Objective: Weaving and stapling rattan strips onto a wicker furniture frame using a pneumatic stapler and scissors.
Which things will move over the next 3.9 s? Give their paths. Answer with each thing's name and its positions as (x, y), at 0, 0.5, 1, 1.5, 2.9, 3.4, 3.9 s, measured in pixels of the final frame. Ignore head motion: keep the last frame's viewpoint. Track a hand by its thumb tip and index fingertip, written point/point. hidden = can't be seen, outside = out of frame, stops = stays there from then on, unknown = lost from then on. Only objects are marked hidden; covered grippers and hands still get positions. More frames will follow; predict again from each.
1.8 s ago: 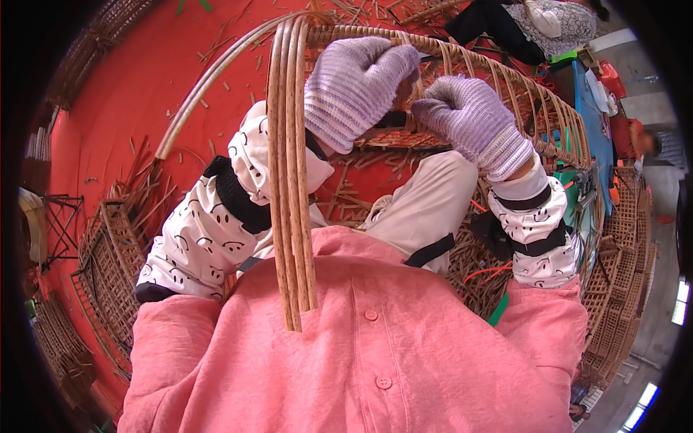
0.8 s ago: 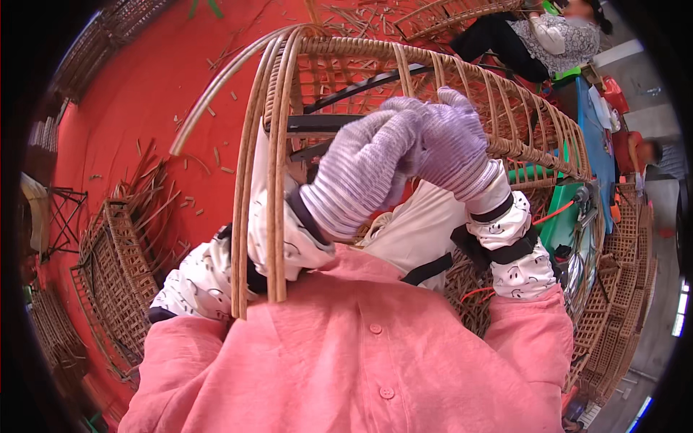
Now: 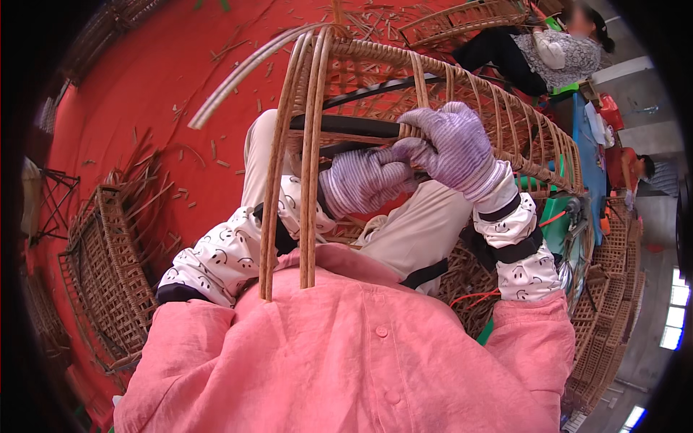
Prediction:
wicker furniture frame: (444, 97) (452, 112) (454, 120) (495, 141) (435, 118) (425, 107) (420, 110)
gray and red pneumatic stapler: hidden hidden hidden hidden (596, 227) (552, 186) (543, 194)
pair of rattan strips: (412, 132) (399, 128) (397, 133) (400, 115) (404, 149) (415, 149) (409, 149)
left hand: (412, 191)/(416, 179) (368, 108)/(372, 105) (385, 119)/(385, 119) (369, 153)/(384, 137) (367, 162)/(375, 153) (387, 173)/(395, 149) (382, 179)/(390, 153)
right hand: (394, 151)/(407, 125) (387, 146)/(409, 125) (381, 148)/(410, 129) (386, 147)/(404, 125) (589, 252)/(584, 231) (523, 240)/(525, 196) (521, 242)/(517, 202)

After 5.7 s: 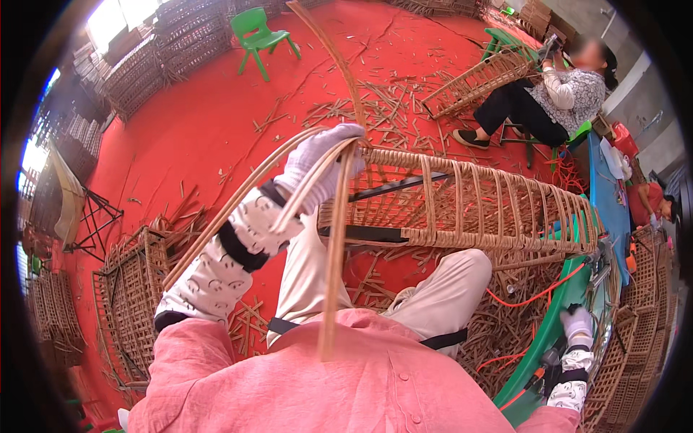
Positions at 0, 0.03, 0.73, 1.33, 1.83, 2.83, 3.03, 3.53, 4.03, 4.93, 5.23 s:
wicker furniture frame: (466, 206) (466, 206) (450, 204) (482, 212) (476, 206) (492, 229) (500, 222) (499, 214) (466, 206) (461, 201) (463, 198)
pink-handled scissors: hidden hidden hidden hidden hidden (560, 387) (560, 387) (556, 388) (541, 303) (431, 265) (430, 274)
pair of rattan strips: hidden hidden (508, 105) (435, 229) (441, 201) (386, 173) (374, 136) (373, 155) (403, 158) (420, 169) (422, 177)
bundle of long rattan strips: (319, 179) (320, 179) (281, 99) (355, 250) (301, 259) stops
left hand: (360, 159)/(363, 133) (360, 156)/(363, 135) (343, 123)/(339, 123) (375, 198)/(379, 186) (381, 189)/(391, 179) (384, 197)/(386, 193) (373, 181)/(374, 178) (373, 191)/(375, 184) (407, 192)/(407, 189) (416, 214)/(415, 206) (414, 224)/(412, 215)
right hand: (563, 317)/(573, 316) (563, 306)/(572, 305) (436, 123)/(432, 127) (439, 229)/(427, 215) (436, 203)/(426, 198) (529, 335)/(538, 331) (540, 396)/(550, 398) (550, 391)/(551, 390) (535, 327)/(547, 294) (424, 297)/(426, 258) (423, 301)/(427, 279)

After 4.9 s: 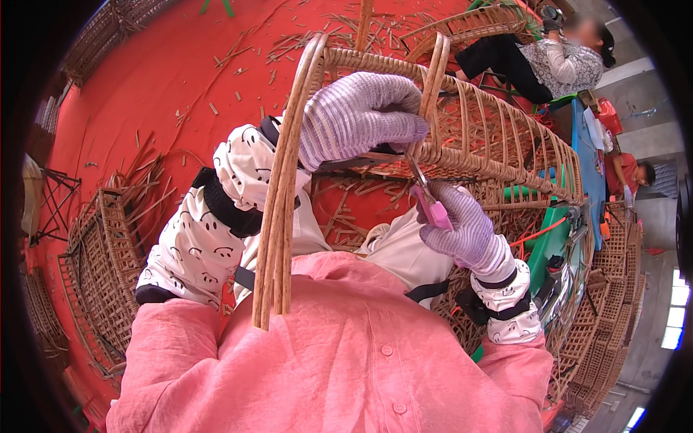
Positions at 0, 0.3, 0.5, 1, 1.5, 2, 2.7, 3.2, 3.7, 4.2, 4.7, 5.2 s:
wicker furniture frame: (466, 130) (471, 127) (475, 131) (470, 132) (480, 158) (452, 140) (464, 123) (442, 115) (437, 112) (440, 114) (456, 124) (457, 130)
pink-handled scissors: (428, 197) (427, 208) (422, 217) (424, 228) (526, 336) (524, 354) hidden hidden hidden hidden hidden hidden
metal awl with red cord: hidden hidden hidden hidden hidden (469, 404) (571, 287) (456, 155) (449, 154) (441, 156) (429, 171) (433, 165)
pair of rattan strips: (433, 81) (435, 92) (431, 100) (429, 101) (389, 58) (346, 13) (410, 72) (422, 71) (426, 74) (430, 80) (434, 87) (426, 96)
left hand: (426, 133)/(422, 125) (423, 145)/(417, 135) (414, 151)/(418, 139) (414, 158)/(421, 147) (374, 116)/(378, 111) (325, 79)/(333, 73) (401, 115)/(400, 109) (407, 117)/(409, 105) (411, 125)/(411, 110) (411, 130)/(412, 117) (414, 135)/(411, 121) (406, 145)/(404, 128)
right hand: (420, 234)/(421, 190) (419, 238)/(423, 213) (413, 247)/(416, 224) (416, 260)/(416, 242) (518, 329)/(525, 333) (463, 410)/(467, 415) (561, 295)/(562, 284) (495, 180)/(472, 144) (497, 179)/(471, 139) (487, 167)/(473, 140) (453, 199)/(457, 174) (466, 188)/(458, 159)

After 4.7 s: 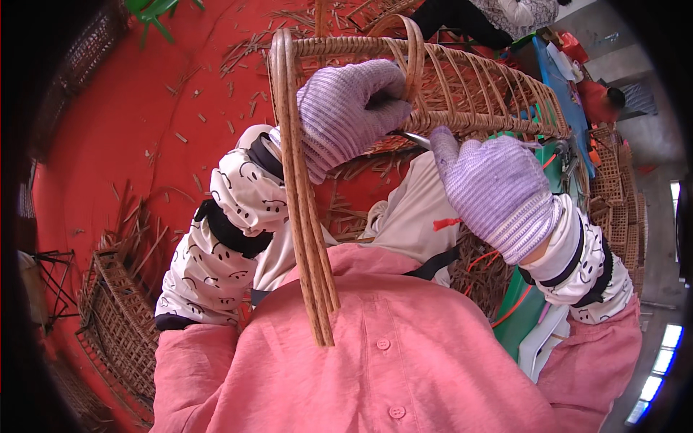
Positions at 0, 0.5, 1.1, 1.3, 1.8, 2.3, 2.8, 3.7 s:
wicker furniture frame: (444, 92) (444, 97) (475, 104) (480, 108) (464, 96) (451, 88) (442, 91) (453, 95)
gray and red pneumatic stapler: (556, 233) (556, 233) (556, 233) (556, 233) (559, 215) (589, 183) (485, 213) (477, 218)
metal awl with red cord: (427, 143) (428, 136) (528, 177) (552, 278) hidden hidden hidden hidden
pair of rattan strips: (415, 60) (407, 70) (358, 52) (337, 50) (353, 61) (406, 56) (420, 60) (425, 64)
left hand: (406, 111)/(399, 97) (399, 122)/(393, 106) (366, 108)/(361, 102) (341, 108)/(346, 99) (361, 126)/(360, 117) (405, 98)/(403, 86) (410, 107)/(404, 91) (418, 108)/(411, 99)
right hand: (456, 165)/(454, 139) (466, 151)/(451, 125) (525, 196)/(524, 191) (548, 274)/(549, 278) (545, 225)/(551, 213) (575, 198)/(573, 192) (455, 249)/(452, 218) (443, 262)/(443, 233)

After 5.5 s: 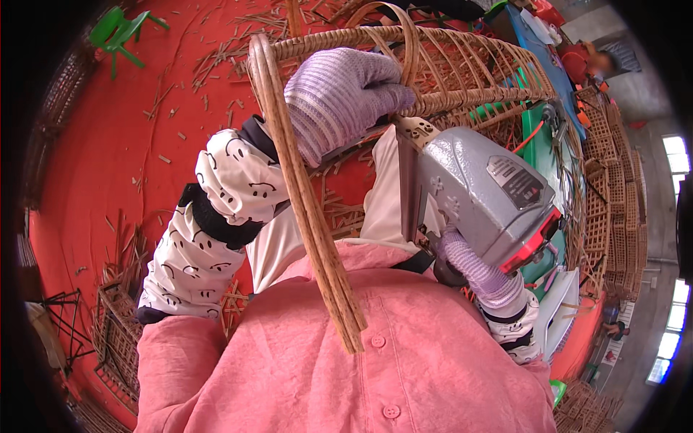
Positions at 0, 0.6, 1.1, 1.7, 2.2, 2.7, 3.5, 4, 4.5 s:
wicker furniture frame: (439, 74) (438, 80) (445, 82) (462, 65) (462, 65) (454, 71) (428, 68) (439, 75) (439, 75)
gray and red pneumatic stapler: (476, 200) (579, 228) (571, 187) stops
pair of rattan strips: hidden hidden hidden hidden (361, 107) (366, 104) (438, 96) (382, 106) (388, 159)
left hand: (402, 99)/(391, 96) (393, 96)/(389, 94) (385, 132)/(359, 110) (345, 77)/(328, 60) (337, 95)/(355, 71) (319, 57)/(332, 40) (326, 65)/(329, 40) (334, 123)/(338, 118) (403, 264)/(449, 248)
right hand: (442, 252)/(441, 235) (534, 208)/(531, 206) (551, 180)/(551, 188) (537, 146)/(546, 151) (409, 122)/(386, 164) (371, 136)/(368, 153) (378, 185)/(383, 165) (350, 161)/(344, 146) (360, 165)/(358, 128)

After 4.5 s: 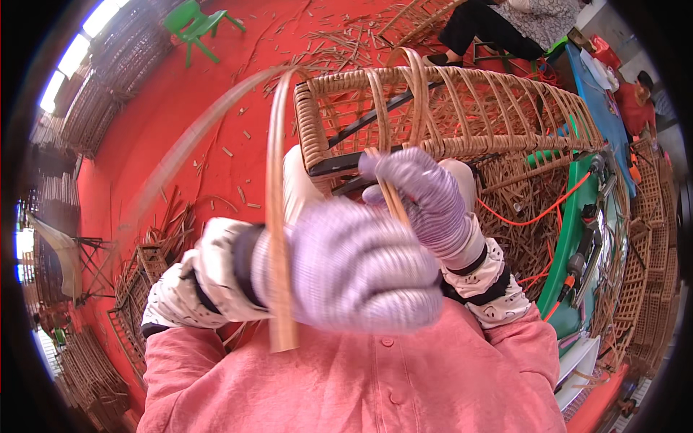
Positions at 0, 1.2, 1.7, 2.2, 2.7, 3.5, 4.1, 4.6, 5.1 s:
wicker furniture frame: (455, 117) (451, 121) (447, 122) (447, 120) (441, 117) (447, 119) (451, 122) (442, 124) (436, 120)
pair of rattan strips: (390, 193) (376, 193) (376, 196) (353, 93) (370, 214) (367, 161) (372, 159) (370, 164) (356, 169)
left hand: (380, 285)/(423, 280) (366, 169)/(374, 151) (365, 184)/(375, 166) (365, 128)/(367, 126) (367, 228)/(370, 211) (287, 158)/(303, 157) (359, 164)/(341, 158) (356, 194)/(335, 198) (341, 211)/(336, 210)
right hand: (375, 194)/(374, 161) (368, 134)/(386, 131) (401, 159)/(403, 136) (381, 177)/(386, 152) (379, 172)/(369, 149) (363, 180)/(367, 151) (360, 184)/(360, 138) (370, 180)/(360, 142) (347, 190)/(354, 154)

